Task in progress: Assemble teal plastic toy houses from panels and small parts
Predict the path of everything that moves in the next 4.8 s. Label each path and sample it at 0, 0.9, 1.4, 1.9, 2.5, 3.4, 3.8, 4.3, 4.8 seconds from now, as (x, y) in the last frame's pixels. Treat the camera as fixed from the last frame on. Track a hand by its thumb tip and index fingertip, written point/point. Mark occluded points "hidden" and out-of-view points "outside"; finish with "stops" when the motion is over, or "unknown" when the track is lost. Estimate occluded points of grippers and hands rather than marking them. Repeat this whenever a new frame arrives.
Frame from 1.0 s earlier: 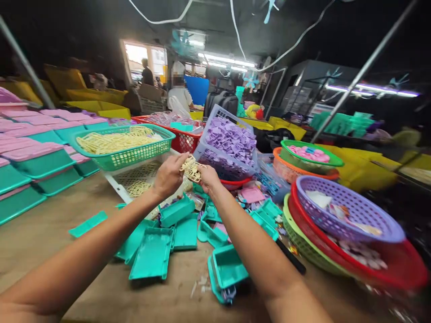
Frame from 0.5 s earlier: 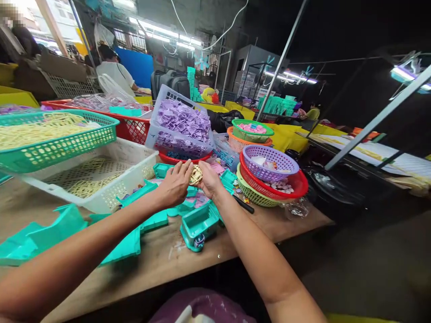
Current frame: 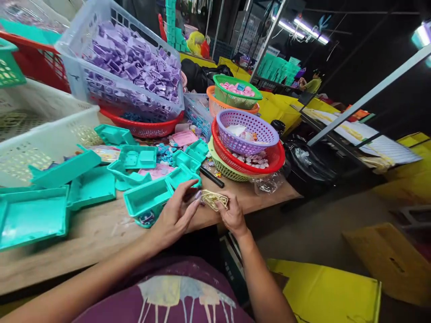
bunch of yellow plastic frames: (214, 200) (215, 188) (140, 164) (139, 160) (140, 167) (144, 162) (151, 165) (149, 165) (147, 161)
small sticker sheet: hidden hidden hidden (176, 123) (149, 158) (144, 157) (149, 157) (153, 152) (146, 155)
left hand: (199, 203)/(201, 184) (217, 191)/(207, 177) (136, 142)/(138, 139) (132, 138)/(148, 140) (136, 138)/(156, 142) (142, 142)/(154, 144) (144, 143)/(159, 146) (141, 142)/(155, 146) (140, 141)/(152, 142)
right hand: (217, 203)/(219, 193) (216, 194)/(218, 183) (174, 129)/(172, 131) (179, 121)/(179, 128) (151, 178)/(143, 164) (146, 167)/(142, 153) (156, 171)/(149, 157) (167, 156)/(164, 156) (150, 149)/(150, 130)

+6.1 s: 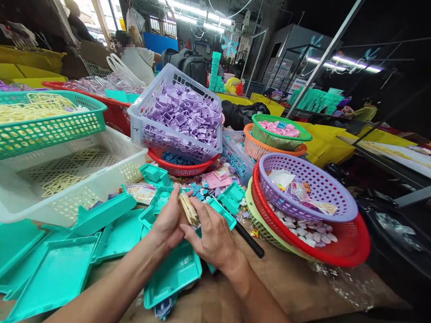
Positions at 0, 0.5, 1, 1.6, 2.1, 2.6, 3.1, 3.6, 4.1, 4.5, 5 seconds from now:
bunch of yellow plastic frames: (189, 210) (223, 193) (230, 191) (222, 193) (206, 211) (181, 247) (182, 258) (180, 257) (176, 259) (185, 257) (178, 263)
left hand: (180, 187)/(196, 193) (212, 168)/(212, 170) unknown
right hand: (187, 224)/(189, 199) (227, 198)/(227, 190) (233, 195)/(234, 188) (224, 202)/(224, 196) (205, 219)/(203, 213) (175, 263)/(172, 248) (177, 269)/(170, 258) (181, 268)/(173, 263) (181, 264)/(176, 252) (195, 269)/(191, 253) (187, 277)/(180, 261)

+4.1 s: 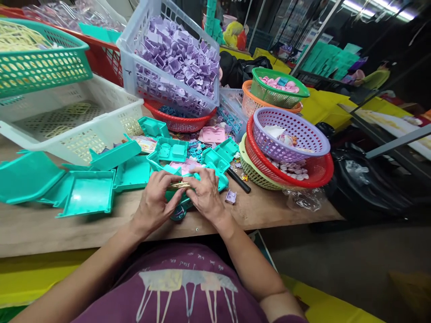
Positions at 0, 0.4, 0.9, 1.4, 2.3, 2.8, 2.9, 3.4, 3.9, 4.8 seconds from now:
bunch of yellow plastic frames: (181, 185) (188, 183) (182, 188) (169, 197) (172, 199) (167, 201) (166, 203) (168, 203) (164, 205) (183, 197)
teal toy house body: (181, 204) (181, 204) (181, 204) (170, 209) (173, 206) (168, 207) (166, 209) (168, 208) (162, 210) (184, 202)
left hand: (184, 188)/(184, 181) (180, 184)/(182, 182) (178, 192)/(183, 186) (170, 188)/(169, 174) (161, 185)/(174, 186) (162, 182)/(175, 186) (162, 182)/(174, 185) (161, 183)/(173, 187) (163, 188)/(173, 186) (176, 188)/(183, 188)
right hand: (185, 187)/(180, 179) (196, 187)/(192, 179) (190, 193)/(184, 184) (172, 211)/(172, 187) (180, 194)/(179, 191) (170, 205)/(173, 199) (165, 206)/(170, 202) (175, 201)/(179, 198) (167, 203)/(169, 197) (193, 161)/(194, 153)

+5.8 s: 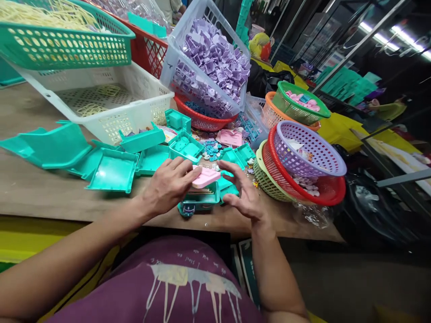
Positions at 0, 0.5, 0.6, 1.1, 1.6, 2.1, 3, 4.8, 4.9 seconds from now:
teal toy house body: (199, 197) (195, 213) (197, 213) (199, 214) (197, 213) (194, 208) (194, 208) hidden outside
pink roof lid: (205, 178) (197, 194) (198, 195) (202, 194) (198, 195) (201, 190) (201, 190) hidden outside
teal house half shell with compartments: (181, 156) (181, 156) (181, 156) (181, 156) (181, 156) (181, 156) (181, 156) (168, 168) (164, 168)
left hand: (195, 181)/(203, 172) (196, 217)/(201, 175) (195, 217)/(200, 180) (200, 210)/(206, 179) (194, 199)/(205, 183) (189, 186)/(196, 163) (199, 151)/(201, 146) unknown
right hand: (212, 197)/(213, 164) (212, 203)/(209, 183) (211, 208)/(208, 185) (205, 211)/(206, 182) (210, 187)/(204, 173) (224, 170)/(219, 159) (211, 158)/(207, 159) (174, 177)/(171, 160) (169, 175)/(165, 157)

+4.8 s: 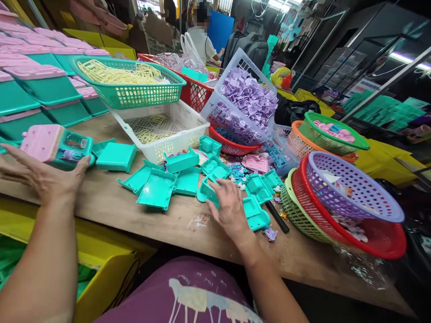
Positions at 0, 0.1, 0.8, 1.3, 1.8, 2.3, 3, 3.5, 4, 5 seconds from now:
teal house half shell with compartments: (208, 193) (204, 192) (217, 208) (224, 206) (221, 203) (227, 203) (226, 203) (223, 203) (221, 201) (217, 200)
teal house half shell: (187, 182) (187, 182) (218, 178) (259, 204) (250, 213) (246, 212) (241, 210) (239, 209) (235, 207) (232, 201)
right hand: (209, 200)/(208, 184) (204, 198)/(203, 181) (228, 197)/(236, 180) (261, 216)/(262, 193) (236, 240)/(253, 199) unknown

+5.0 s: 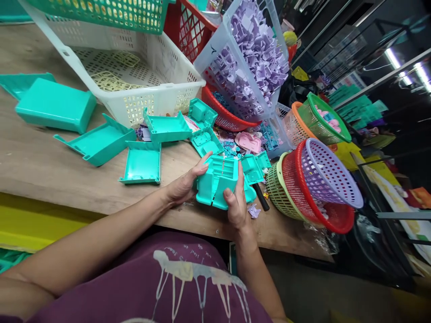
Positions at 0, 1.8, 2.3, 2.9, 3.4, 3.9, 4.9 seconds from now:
teal house half shell with compartments: (209, 180) (209, 190) (212, 185) (207, 183) (206, 193) (201, 198) (196, 193)
teal house half shell: (226, 183) (217, 200) (212, 203) (208, 199) (213, 213) (212, 222) (209, 222)
left hand: (207, 164)/(212, 152) (212, 203)/(215, 179) (210, 211)/(213, 159) (206, 206)/(210, 175) (204, 193)/(213, 175) (208, 190)/(209, 184) (190, 177)/(191, 180)
right hand: (223, 191)/(240, 163) (206, 197)/(208, 173) (226, 199)/(221, 170) (230, 184)/(211, 172) (235, 196)/(218, 180) (233, 204)/(221, 216) (227, 203)/(220, 216)

